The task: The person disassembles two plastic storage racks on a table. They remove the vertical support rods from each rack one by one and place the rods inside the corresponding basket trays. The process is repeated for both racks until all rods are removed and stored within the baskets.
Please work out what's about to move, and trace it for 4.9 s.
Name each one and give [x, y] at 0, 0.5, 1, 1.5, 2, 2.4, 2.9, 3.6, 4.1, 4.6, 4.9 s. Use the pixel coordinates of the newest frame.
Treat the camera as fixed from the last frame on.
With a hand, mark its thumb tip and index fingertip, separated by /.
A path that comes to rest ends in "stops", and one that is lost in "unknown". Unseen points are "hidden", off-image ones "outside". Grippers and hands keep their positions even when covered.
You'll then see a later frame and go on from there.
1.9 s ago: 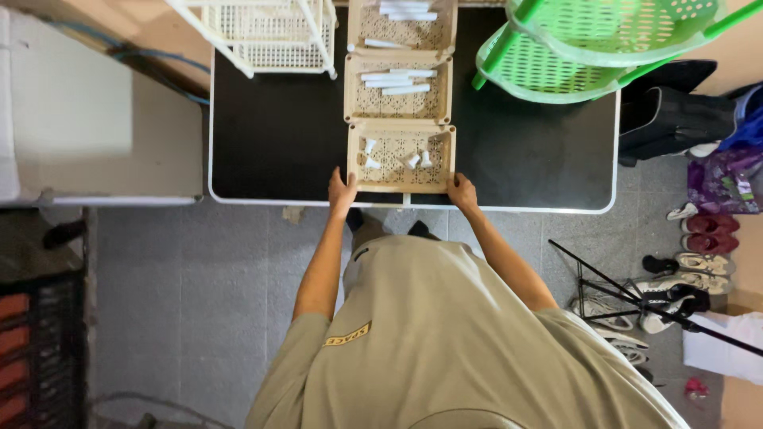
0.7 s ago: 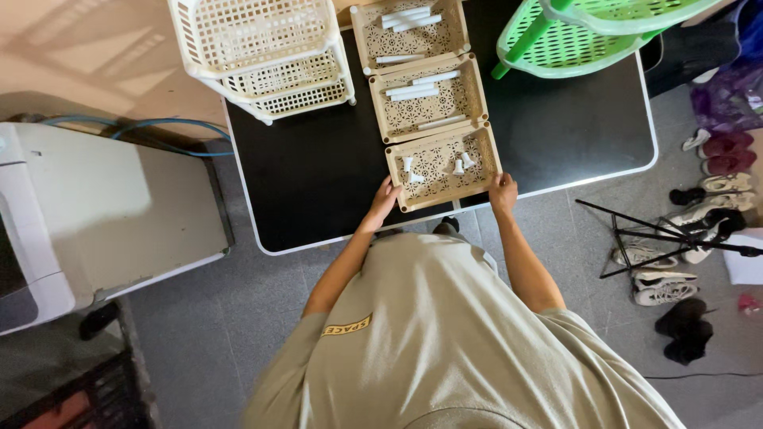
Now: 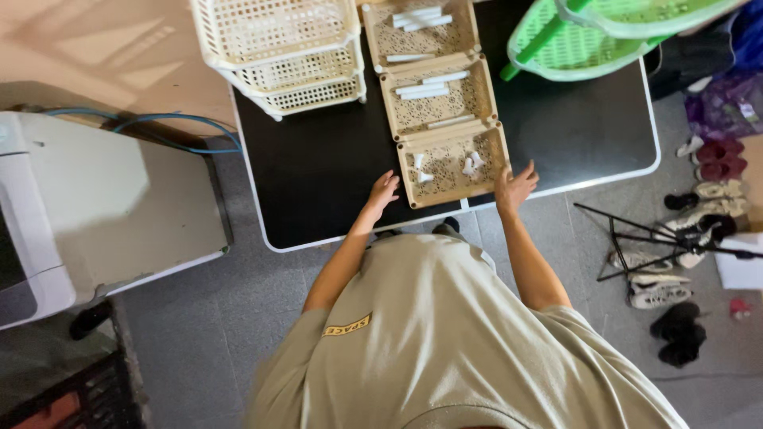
cream perforated basket tray: [277, 24] [277, 24] [277, 54] [287, 110] [307, 108] [300, 97] [276, 134] [288, 125] [285, 124] [289, 122] [294, 116]
cream tiered plastic rack: [304, 79] [304, 79] [303, 112] [309, 152] [328, 152] [291, 152] [226, 172] [241, 184] [234, 187] [245, 193] [243, 172]
cream plastic rod: hidden hidden hidden hidden hidden hidden [276, 152] [293, 160] [297, 152] [296, 159] [291, 168]
cream plastic rod: hidden hidden hidden hidden hidden hidden [245, 86] [266, 91] [264, 94] [267, 92] [251, 77]
left hand: [400, 172]/[395, 163] [228, 88]/[193, 61] [219, 121]/[226, 104] [235, 175]/[237, 156] [259, 166]/[260, 154] [242, 146]/[242, 139] [282, 158]/[265, 156] [295, 175]/[291, 175] [304, 158]/[286, 156] [304, 178]/[301, 179] [293, 183]/[294, 160]
right hand: [506, 158]/[539, 151] [366, 60]/[382, 19] [350, 86]/[354, 87] [359, 145]/[364, 141] [379, 144]/[384, 140] [377, 149]/[383, 150] [296, 127]/[310, 150] [304, 132]/[312, 160] [302, 126]/[313, 153] [312, 130]/[322, 158] [321, 128]/[335, 149]

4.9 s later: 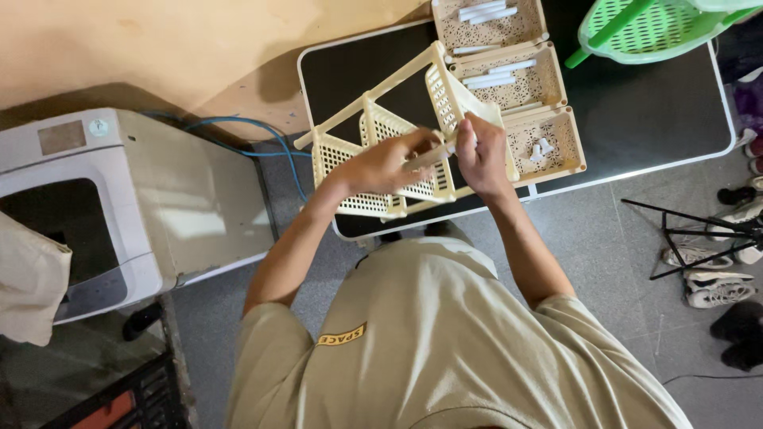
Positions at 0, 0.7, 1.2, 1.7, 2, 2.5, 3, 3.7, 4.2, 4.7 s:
cream perforated basket tray: [459, 105] [429, 62] [444, 89] [448, 86] [464, 69] [458, 72] [460, 58] [440, 59] [467, 81] [475, 82]
cream tiered plastic rack: [367, 164] [352, 136] [362, 160] [370, 164] [373, 139] [382, 156] [391, 132] [366, 136] [373, 139] [394, 159]
cream plastic rod: [429, 157] [439, 166] [446, 193] [449, 195] [457, 185] [463, 186] hidden hidden hidden hidden
cream plastic rod: [402, 73] [413, 101] [419, 131] [418, 136] [431, 123] [430, 132] [447, 154] [461, 152] [449, 168] [469, 174]
cream plastic rod: hidden [382, 42] [402, 74] [403, 69] [419, 48] [410, 56] [389, 26] [405, 77] [409, 87] [413, 107]
cream plastic rod: hidden hidden hidden hidden hidden hidden hidden [371, 18] [388, 28] [382, 51]
left hand: [434, 172]/[429, 150] [411, 114]/[400, 119] [421, 141]/[407, 137] [425, 151]/[412, 161] [436, 131]/[425, 128] [435, 147]/[426, 149] [384, 81]/[382, 58] [400, 90]/[390, 91] [421, 93]/[406, 91] [428, 124]/[423, 129]
right hand: [464, 119]/[467, 141] [446, 93]/[443, 110] [434, 97]/[438, 117] [438, 102]/[442, 123] [452, 86]/[455, 110] [451, 93]/[455, 109] [481, 103]/[488, 123] [470, 73]/[461, 96] [423, 47]/[429, 77] [424, 62]/[435, 89]

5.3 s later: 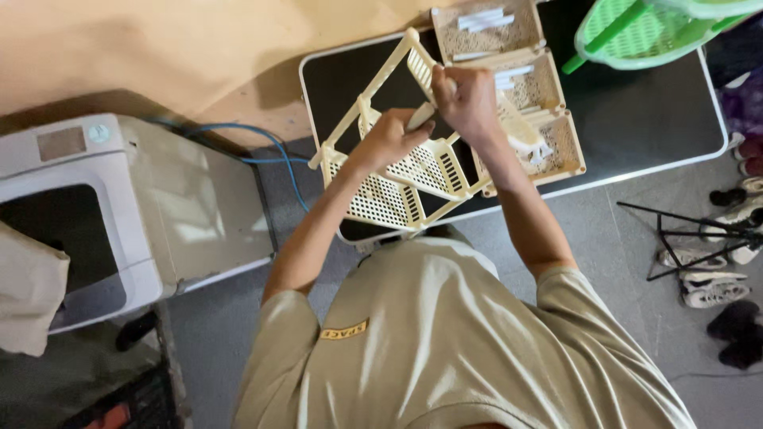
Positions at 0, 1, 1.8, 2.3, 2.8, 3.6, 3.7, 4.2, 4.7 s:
cream perforated basket tray: [483, 105] [438, 68] [431, 62] [451, 60] [426, 37] [382, 37] [380, 34] [378, 21] [396, 41]
cream tiered plastic rack: [396, 173] [357, 148] [384, 162] [388, 114] [385, 156] [381, 168] [379, 172] [381, 170] [383, 163]
cream plastic rod: hidden hidden hidden [422, 24] [414, 84] [400, 105] [399, 109] [403, 107] [435, 116]
cream plastic rod: [477, 187] [440, 178] [464, 183] [452, 140] [433, 205] [424, 223] [423, 227] [426, 226] [389, 227]
cream plastic rod: [420, 117] [408, 100] [413, 127] [379, 129] [358, 214] [354, 231] [352, 237] [353, 234] [324, 197]
cream plastic rod: [386, 69] [398, 59] [402, 60] [350, 20] [343, 93] [334, 116] [331, 121] [334, 118] [374, 91]
left hand: [434, 129]/[430, 131] [420, 106]/[408, 98] [425, 147]/[414, 145] [394, 135]/[380, 144] [367, 196]/[362, 215] [355, 213]/[364, 216] [352, 216]/[362, 220] [353, 212]/[363, 216] [331, 178]/[331, 178]
right hand: [433, 70]/[442, 92] [418, 74]/[432, 99] [423, 93]/[444, 114] [503, 25]/[511, 65] [467, 87]/[469, 85] [412, 80]/[413, 82] [412, 76]/[412, 79] [402, 69]/[400, 62] [435, 117]/[426, 120]

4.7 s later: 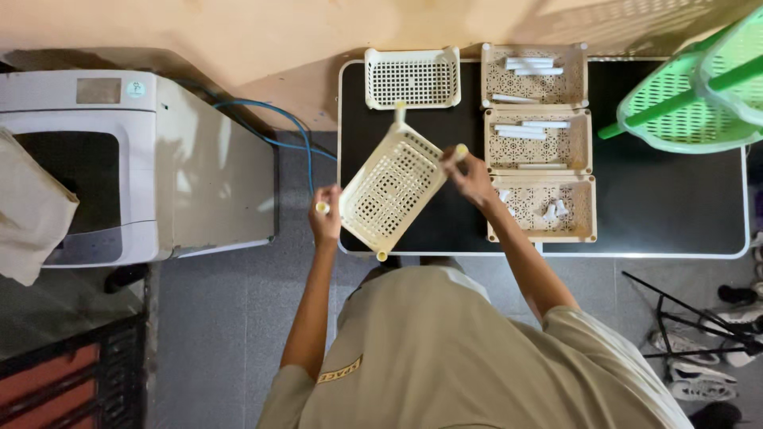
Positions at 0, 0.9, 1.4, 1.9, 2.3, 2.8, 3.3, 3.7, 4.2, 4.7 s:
cream tiered plastic rack: [391, 188] [357, 143] [350, 100] [369, 104] [381, 104] [376, 108] [375, 103] [398, 122] [392, 131] [346, 131]
cream plastic rod: [455, 156] [441, 226] [414, 215] [402, 218] [405, 228] [401, 225] [505, 201] [476, 217] [446, 213] [445, 258]
cream plastic rod: [381, 254] [317, 168] [370, 155] [431, 141] [462, 156] [442, 131] [453, 186] [456, 210] [433, 204] [429, 233]
cream plastic rod: [324, 207] [361, 62] [463, 55] [530, 70] [546, 96] [517, 76] [506, 123] [521, 161] [502, 167] [466, 107]
cream plastic rod: [401, 114] [467, 147] [470, 150] [468, 180] [456, 184] [454, 182] [411, 175] [431, 206] [424, 214] [425, 193]
left hand: [336, 190]/[336, 189] [370, 172]/[368, 165] [361, 149]/[362, 141] [378, 141]/[379, 131] [392, 143]/[390, 131] [382, 141]/[379, 124] [369, 161]/[378, 135] [409, 175]/[395, 142] [414, 170]/[418, 154] [365, 153]/[375, 129]
right hand: [455, 158]/[445, 156] [434, 217]/[430, 215] [413, 206]/[404, 227] [395, 229]/[411, 234] [395, 202]/[398, 226] [393, 222]/[403, 243] [490, 171]/[494, 197] [452, 195]/[431, 214] [428, 213]/[440, 225] [436, 252]/[442, 249]

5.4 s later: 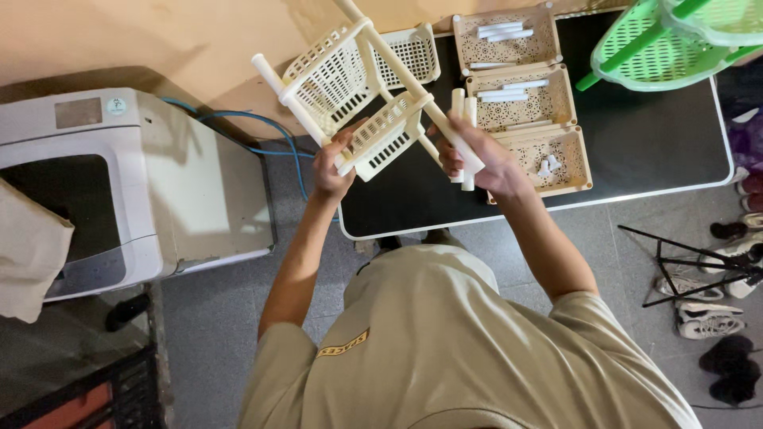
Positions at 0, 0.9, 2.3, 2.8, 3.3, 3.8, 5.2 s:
cream tiered plastic rack: [355, 107] [378, 102] [331, 193] [325, 184] [362, 148] [458, 106] [442, 86]
cream plastic rod: [470, 143] [441, 144] [414, 100] [405, 32] stops
cream plastic rod: [457, 133] [433, 140] [409, 104] [423, 45] stops
cream plastic rod: [453, 137] [414, 140] [416, 97] [413, 60] stops
cream plastic rod: [433, 153] [475, 134] [399, 150] [400, 148] [456, 156] [498, 171] [510, 185]
left hand: [361, 143]/[349, 134] [398, 132]/[405, 119] [292, 213]/[287, 204] [286, 209]/[281, 204] [316, 177]/[314, 167] [439, 169]/[450, 120] [452, 104]/[469, 85]
right hand: [454, 114]/[434, 134] [416, 151]/[425, 163] [404, 82]/[402, 83] [414, 57]/[404, 69] [457, 134]/[442, 162] [503, 163]/[496, 186] [525, 186]/[520, 214]

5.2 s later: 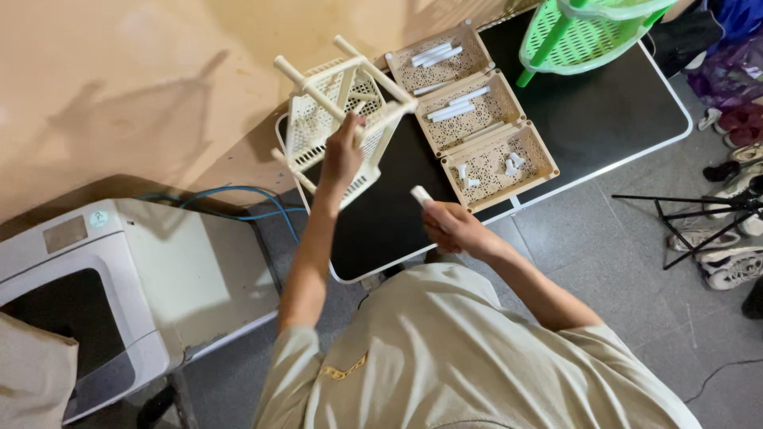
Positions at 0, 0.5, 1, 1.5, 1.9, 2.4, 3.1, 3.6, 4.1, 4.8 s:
cream tiered plastic rack: [342, 125] [283, 205] [278, 206] [314, 195] [367, 194] [393, 205] [400, 188] [382, 186] [379, 216] [378, 223]
cream plastic rod: [427, 201] [389, 162] [320, 107] stops
left hand: [359, 138]/[365, 118] [263, 212]/[258, 212] [261, 219]/[255, 213] [248, 187]/[238, 180] [289, 165]/[309, 148] [405, 168]/[389, 167] [357, 179]/[356, 182] [308, 157]/[316, 160] [370, 131]/[364, 135] [367, 136]/[360, 151]
right hand: [434, 201]/[440, 227] [389, 161]/[390, 154] [358, 123]/[358, 114] [389, 219]/[381, 204] [418, 188]/[416, 200] [409, 191]/[411, 211] [450, 137]/[445, 132] [422, 126]/[419, 139] [383, 153]/[397, 178] [381, 155]/[403, 186]

